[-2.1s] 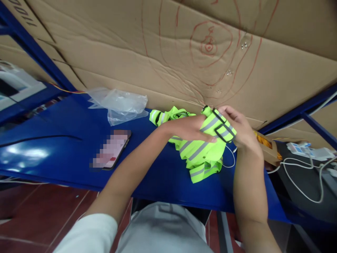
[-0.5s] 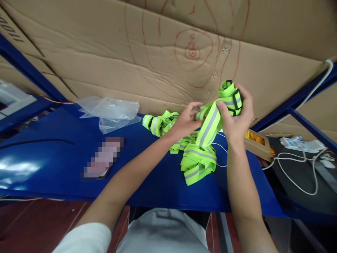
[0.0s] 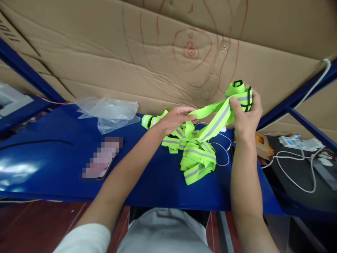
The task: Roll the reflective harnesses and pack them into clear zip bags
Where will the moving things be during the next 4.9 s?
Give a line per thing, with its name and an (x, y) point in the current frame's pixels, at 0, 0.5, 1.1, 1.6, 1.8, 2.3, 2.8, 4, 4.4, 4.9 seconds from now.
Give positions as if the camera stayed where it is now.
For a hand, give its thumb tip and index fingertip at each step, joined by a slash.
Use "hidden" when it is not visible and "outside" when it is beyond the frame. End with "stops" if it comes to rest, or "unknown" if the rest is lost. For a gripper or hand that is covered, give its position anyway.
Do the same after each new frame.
neon reflective harness with black buckles: (227, 107) (223, 115) (205, 116) (200, 121) (201, 129) (199, 125) (201, 121) (203, 122) (187, 107) (201, 106)
left hand: (199, 119)/(201, 114) (179, 137)/(190, 124) (208, 140)/(212, 124) (195, 140)/(192, 134) (199, 146)/(204, 135) (201, 145)/(203, 134) (204, 138)/(204, 136) (204, 144)/(212, 106) (194, 107)/(185, 94) (186, 102)/(185, 94)
right hand: (231, 100)/(242, 88) (222, 107)/(229, 93) (199, 117)/(209, 94) (202, 108)/(202, 113) (204, 107)/(198, 114) (194, 125)/(197, 112) (192, 121)/(198, 113) (205, 103)/(189, 108) (214, 105)/(200, 94) (203, 106)/(206, 102)

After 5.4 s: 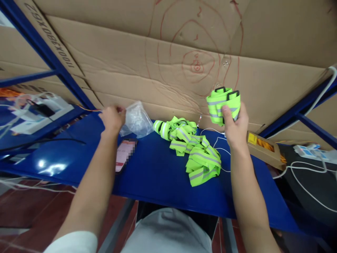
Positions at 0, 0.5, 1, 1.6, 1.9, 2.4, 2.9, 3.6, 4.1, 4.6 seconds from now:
neon reflective harness with black buckles: (223, 105) (212, 154) (207, 170) (201, 174) (202, 177) (205, 159) (206, 159) (204, 158) (197, 157) (192, 152)
clear zip bag: (134, 118) (169, 150) (181, 170) (180, 163) (184, 158) (170, 155) (172, 170) (167, 160) (170, 158) (186, 151)
left hand: (131, 107)/(130, 113) (190, 152)/(190, 145) (198, 164)/(193, 165) (194, 165)/(189, 157) (187, 150)/(182, 150) (195, 164)/(194, 149) (191, 184)/(187, 148) (191, 168)/(201, 147) (192, 170)/(202, 143) (185, 153)/(193, 140)
right hand: (224, 107)/(225, 101) (216, 149)/(210, 144) (211, 167)/(202, 155) (204, 177)/(195, 162) (206, 182)/(196, 168) (207, 151)/(205, 148) (207, 151)/(204, 148) (200, 154)/(199, 150) (193, 156)/(192, 150) (191, 160)/(187, 151)

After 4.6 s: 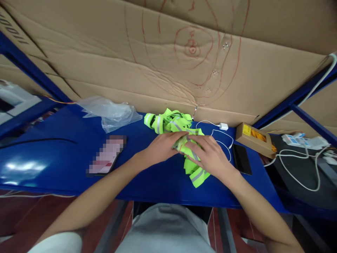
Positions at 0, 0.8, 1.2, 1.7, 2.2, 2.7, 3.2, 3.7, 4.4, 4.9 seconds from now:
neon reflective harness with black buckles: (189, 148) (184, 149) (175, 159) (174, 164) (173, 163) (175, 167) (177, 171) (178, 178) stops
clear zip bag: (182, 146) (179, 153) (175, 155) (174, 161) (175, 160) (176, 164) (178, 168) (178, 174) (178, 176) (178, 177)
left hand: (182, 148)/(189, 134) (196, 154)/(195, 142) (185, 142)/(188, 137) (177, 137)/(185, 142) (173, 135)/(183, 141) (178, 142)/(186, 144) (182, 147)/(188, 149) (187, 154)/(193, 153) (186, 153)/(185, 156) (180, 148)/(183, 153)
right hand: (188, 155)/(183, 146) (192, 150)/(189, 139) (189, 153)/(187, 144) (195, 147)/(196, 151) (195, 149)/(198, 151) (196, 153)/(197, 153) (194, 155)/(195, 156) (190, 157)/(194, 159) (187, 157)/(189, 159) (187, 156)/(188, 160)

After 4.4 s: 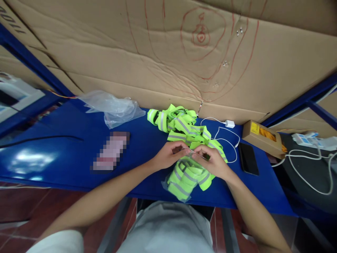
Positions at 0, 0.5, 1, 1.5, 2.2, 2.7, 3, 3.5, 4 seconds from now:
neon reflective harness with black buckles: (183, 179) (183, 179) (220, 123) (222, 129) stops
clear zip bag: (183, 176) (183, 177) (224, 123) (226, 130) stops
neon reflective harness: (209, 167) (209, 167) (209, 167) (209, 167) (227, 145) (208, 153) (205, 158) (206, 163) (212, 159)
left hand: (191, 152)/(189, 155) (185, 147)/(187, 152) (95, 91)/(83, 89) (99, 93)/(73, 81) (206, 157)/(201, 123) (177, 165)/(184, 152) (176, 190)/(176, 181) (172, 193)/(180, 179) (179, 178)/(183, 170)
right hand: (192, 156)/(194, 158) (192, 155)/(193, 159) (248, 115)/(240, 121) (217, 148)/(215, 136) (261, 98)/(256, 93) (239, 152)/(238, 135) (194, 187)/(191, 166) (185, 200)/(182, 183) (190, 190)/(187, 172)

